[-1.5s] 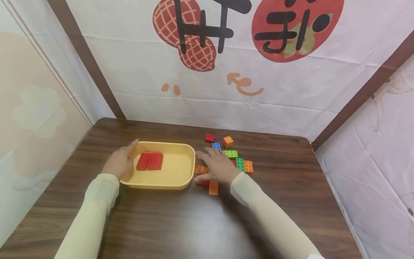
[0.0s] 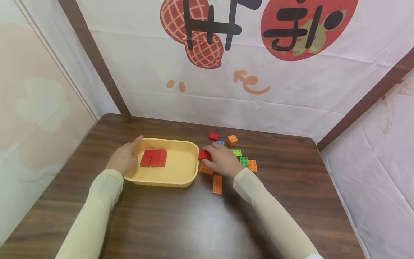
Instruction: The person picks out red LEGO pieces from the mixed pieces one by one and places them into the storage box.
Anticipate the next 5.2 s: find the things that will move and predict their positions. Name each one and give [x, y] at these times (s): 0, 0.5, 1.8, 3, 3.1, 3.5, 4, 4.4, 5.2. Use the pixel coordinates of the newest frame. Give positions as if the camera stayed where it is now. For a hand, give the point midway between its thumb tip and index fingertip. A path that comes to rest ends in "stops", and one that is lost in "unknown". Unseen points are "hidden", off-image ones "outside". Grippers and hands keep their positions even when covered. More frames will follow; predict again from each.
long red LEGO brick: [204, 155] [175, 156] [146, 164] [152, 168] [152, 167] [152, 167] [156, 167] stops
right hand: [194, 155] [166, 156] [140, 167] [145, 167] [144, 166] [142, 164] [143, 154] [157, 148] [192, 136]

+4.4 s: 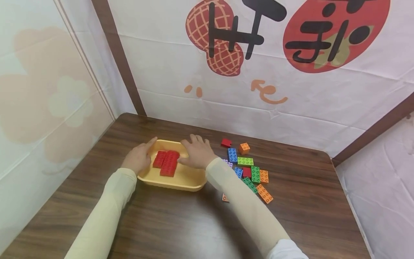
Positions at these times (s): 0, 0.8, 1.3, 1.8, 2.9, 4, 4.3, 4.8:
small red LEGO brick: [226, 143] hidden hidden [224, 142] [190, 145] hidden hidden hidden
right hand: [172, 151] [205, 141] [214, 143] [214, 140] [179, 144] [167, 157] [168, 157] [169, 153]

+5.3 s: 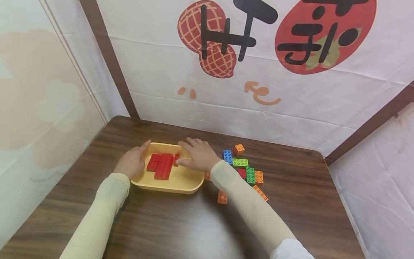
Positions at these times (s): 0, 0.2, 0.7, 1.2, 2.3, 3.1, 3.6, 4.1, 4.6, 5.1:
square red LEGO brick: [242, 173] [242, 173] [242, 173] [242, 173] [244, 171] [215, 157] [208, 154] [192, 159] [174, 169] hidden
right hand: [170, 152] [179, 151] [209, 154] [231, 169] [235, 170] [205, 154] [197, 153] [181, 157] [164, 171] [162, 174]

